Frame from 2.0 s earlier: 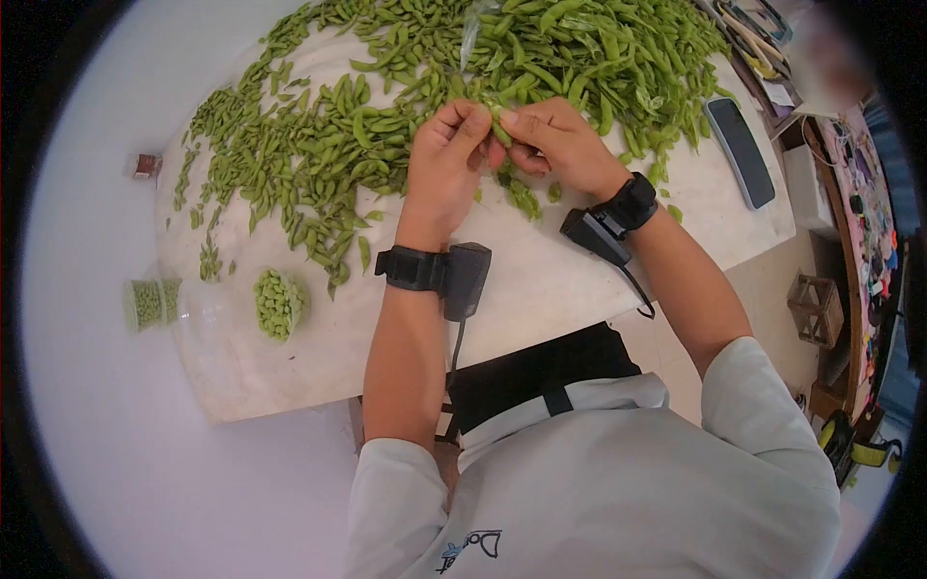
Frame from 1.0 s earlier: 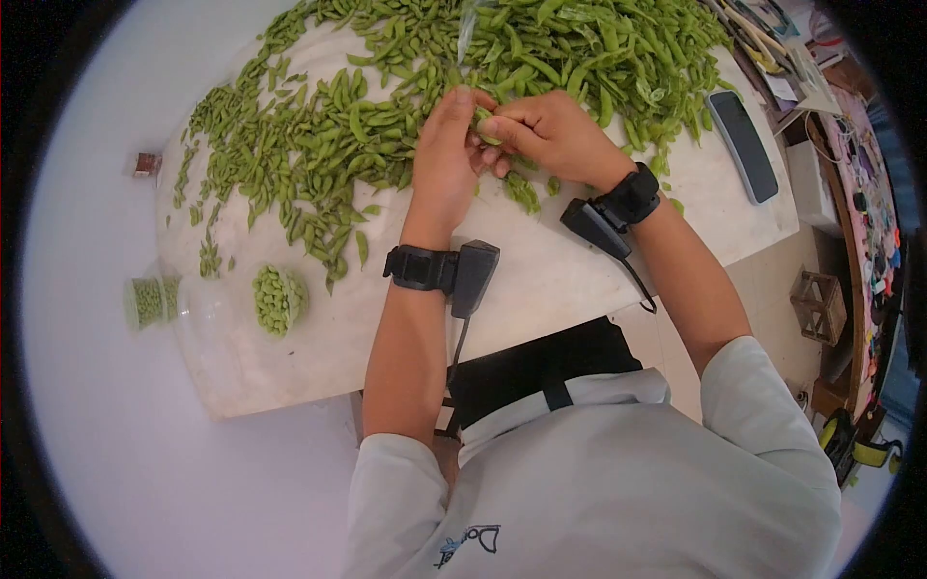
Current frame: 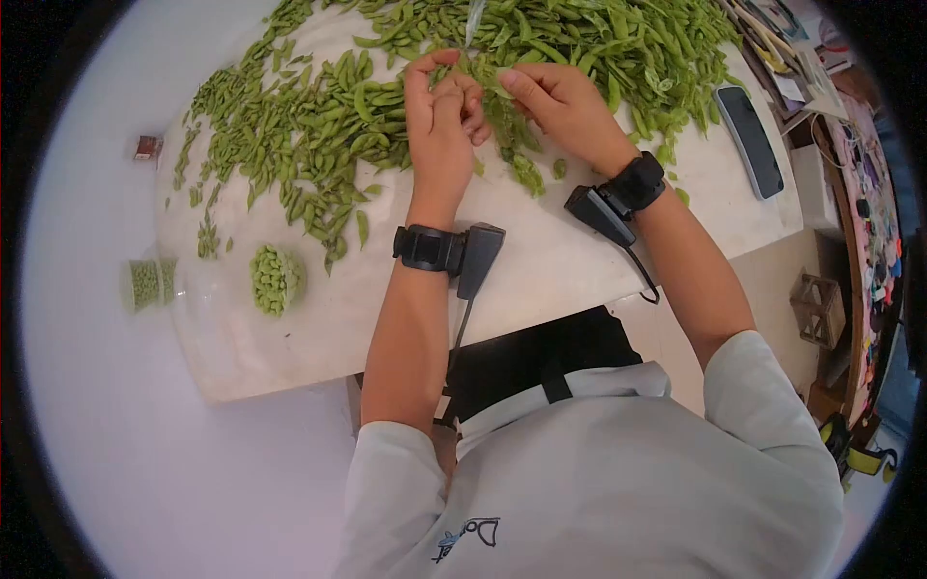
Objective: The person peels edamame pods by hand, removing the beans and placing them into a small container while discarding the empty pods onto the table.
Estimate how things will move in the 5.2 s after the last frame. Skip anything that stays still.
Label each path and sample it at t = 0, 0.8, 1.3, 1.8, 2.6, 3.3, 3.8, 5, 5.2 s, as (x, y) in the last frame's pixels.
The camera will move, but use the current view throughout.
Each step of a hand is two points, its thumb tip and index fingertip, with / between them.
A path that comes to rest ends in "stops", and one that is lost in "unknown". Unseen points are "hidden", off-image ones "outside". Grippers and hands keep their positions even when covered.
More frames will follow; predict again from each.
left hand: (457, 78)/(460, 59) (520, 101)/(501, 100) (518, 96)/(496, 84) (514, 99)/(490, 83) (516, 103)/(495, 88) (299, 130)/(303, 109) (233, 283)/(239, 264) (363, 111)/(382, 87) (371, 102)/(367, 88)
right hand: (501, 80)/(513, 102) (510, 77)/(504, 88) (511, 67)/(509, 97) (507, 73)/(499, 86) (506, 75)/(504, 95) (564, 29)/(539, 29) (532, 79)/(501, 75) (531, 80)/(505, 80) (531, 82)/(506, 80)

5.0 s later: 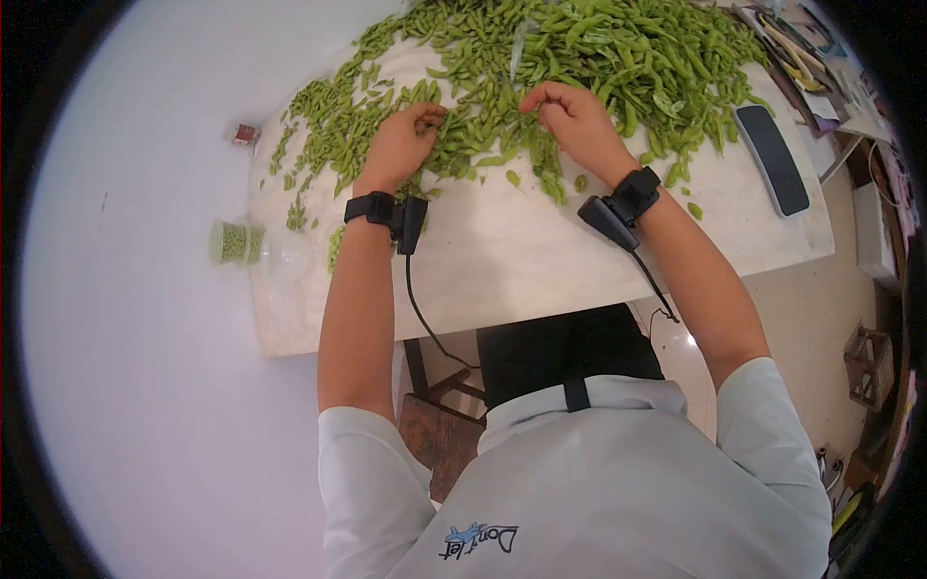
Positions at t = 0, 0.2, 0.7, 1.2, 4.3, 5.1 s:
green edamame pod: hidden hidden (399, 111) (518, 93) hidden (515, 103)
left hand: (426, 130)/(442, 113) (433, 123)/(431, 112) (414, 119)/(409, 104) (511, 100)/(505, 90) (506, 107)/(511, 118) (502, 103)/(496, 92)
right hand: (546, 108)/(528, 108) (546, 109)/(528, 109) (545, 110)/(528, 109) (533, 97)/(530, 99) (521, 112)/(530, 131) (529, 104)/(524, 99)

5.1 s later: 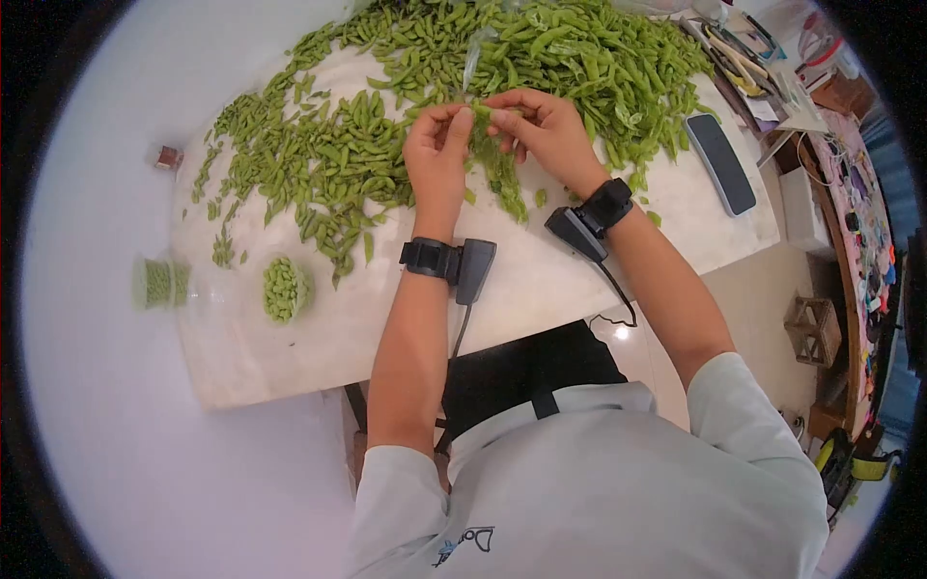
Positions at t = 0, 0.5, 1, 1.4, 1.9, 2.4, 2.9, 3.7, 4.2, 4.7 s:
left hand: (467, 114)/(458, 102) (473, 117)/(471, 112) (473, 119)/(473, 118) (474, 120)/(477, 115) stops
right hand: (498, 115)/(490, 110) (494, 120)/(488, 107) (498, 119)/(492, 121) (499, 116)/(492, 124) (502, 108)/(499, 131) (496, 117)/(489, 115) (495, 119)/(493, 122) (490, 124)/(489, 124) (489, 129)/(486, 133) (498, 117)/(490, 119)

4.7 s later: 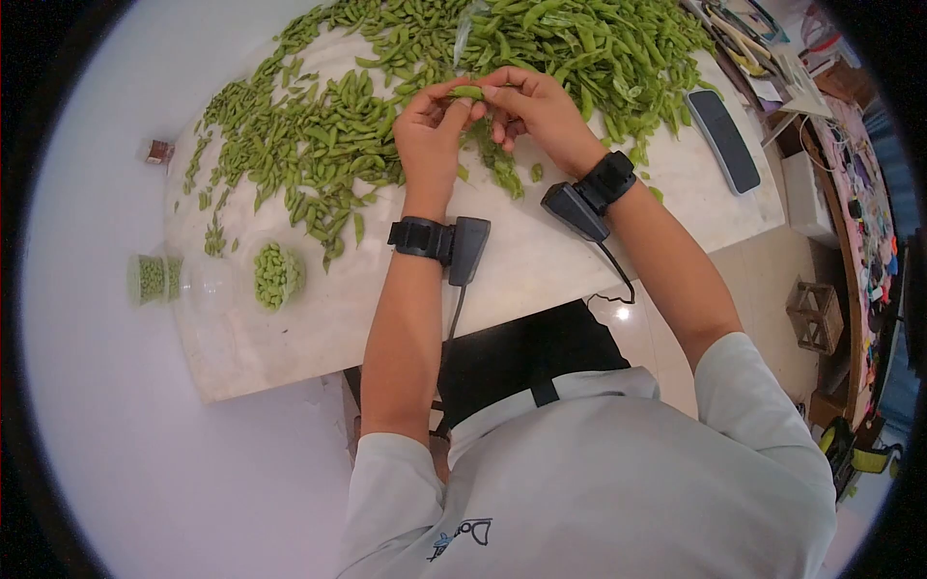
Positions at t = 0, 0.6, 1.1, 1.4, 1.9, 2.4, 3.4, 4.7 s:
left hand: (465, 99)/(466, 82) (462, 106)/(456, 89) (467, 100)/(468, 84) (463, 97)/(462, 79) (464, 103)/(468, 83) (461, 92)/(460, 82) (465, 92)/(454, 77) (462, 97)/(471, 101)
right hand: (489, 89)/(480, 92) (483, 97)/(478, 91) (492, 86)/(480, 86) (485, 92)/(479, 89) (484, 95)/(482, 99) (484, 95)/(490, 110) (489, 87)/(498, 107) (485, 97)/(489, 109)

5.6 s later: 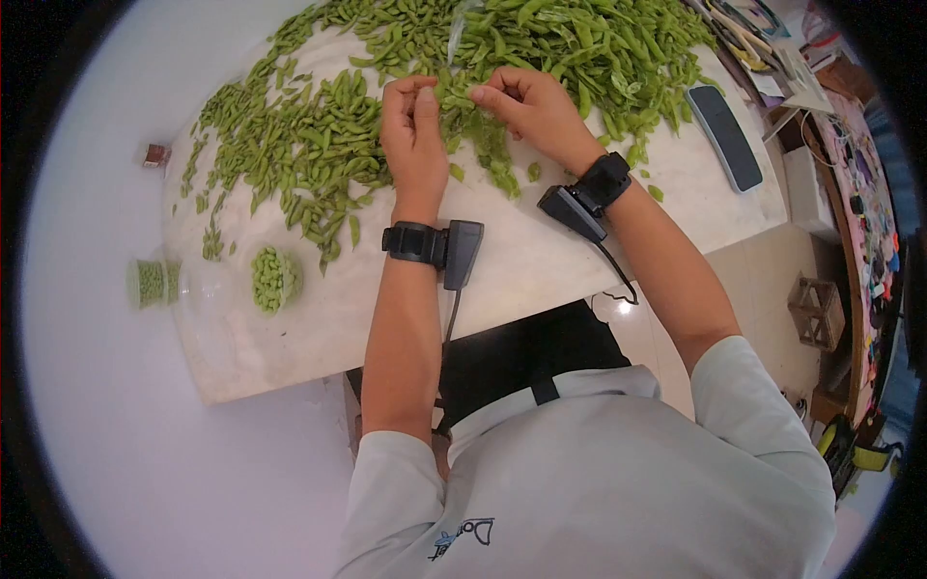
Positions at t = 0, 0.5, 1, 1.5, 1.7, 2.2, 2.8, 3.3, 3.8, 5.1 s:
green edamame pod: (466, 94) (478, 94) (469, 95) (472, 82) (489, 72) (479, 85) (484, 96) (477, 97) (476, 97) hidden
left hand: (431, 94)/(434, 86) (476, 103)/(468, 101) (451, 90)/(454, 101) (431, 94)/(432, 84) (461, 95)/(453, 90) (475, 111)/(461, 103) (484, 110)/(470, 109) (474, 100)/(479, 117) (466, 96)/(452, 90) (225, 283)/(238, 268)
right hand: (476, 93)/(493, 110) (484, 87)/(491, 107) (476, 94)/(485, 112) (487, 81)/(478, 90) (493, 79)/(488, 87) (480, 95)/(486, 98) (484, 91)/(503, 108) (480, 92)/(498, 107) (482, 87)/(500, 111) (480, 94)/(466, 87)

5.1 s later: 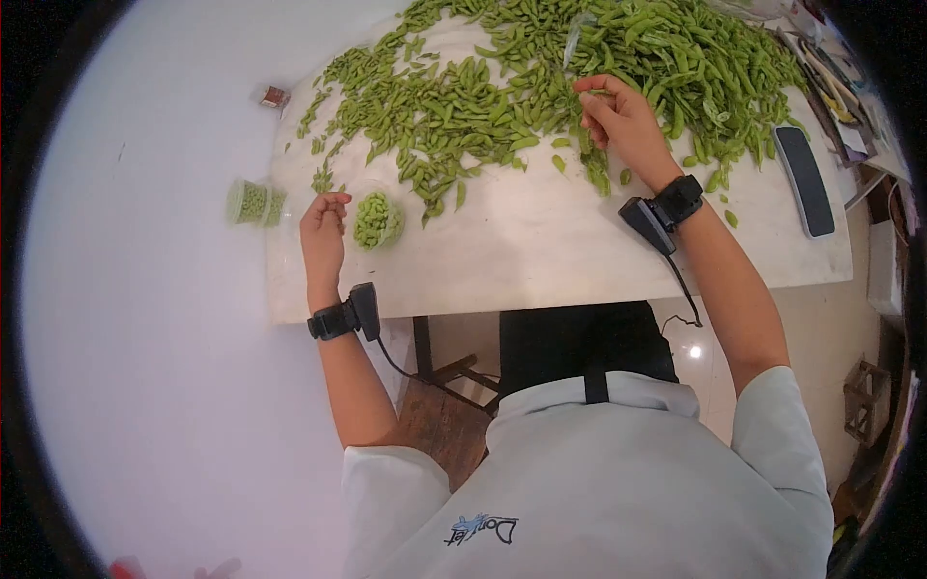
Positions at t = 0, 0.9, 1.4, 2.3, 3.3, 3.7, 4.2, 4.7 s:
green edamame pod: hidden hidden hidden (552, 87) (576, 88) stops
left hand: (333, 210)/(348, 201) (474, 121)/(470, 111) (443, 120)/(441, 98) (534, 94)/(526, 71) (570, 99)/(571, 91) stops

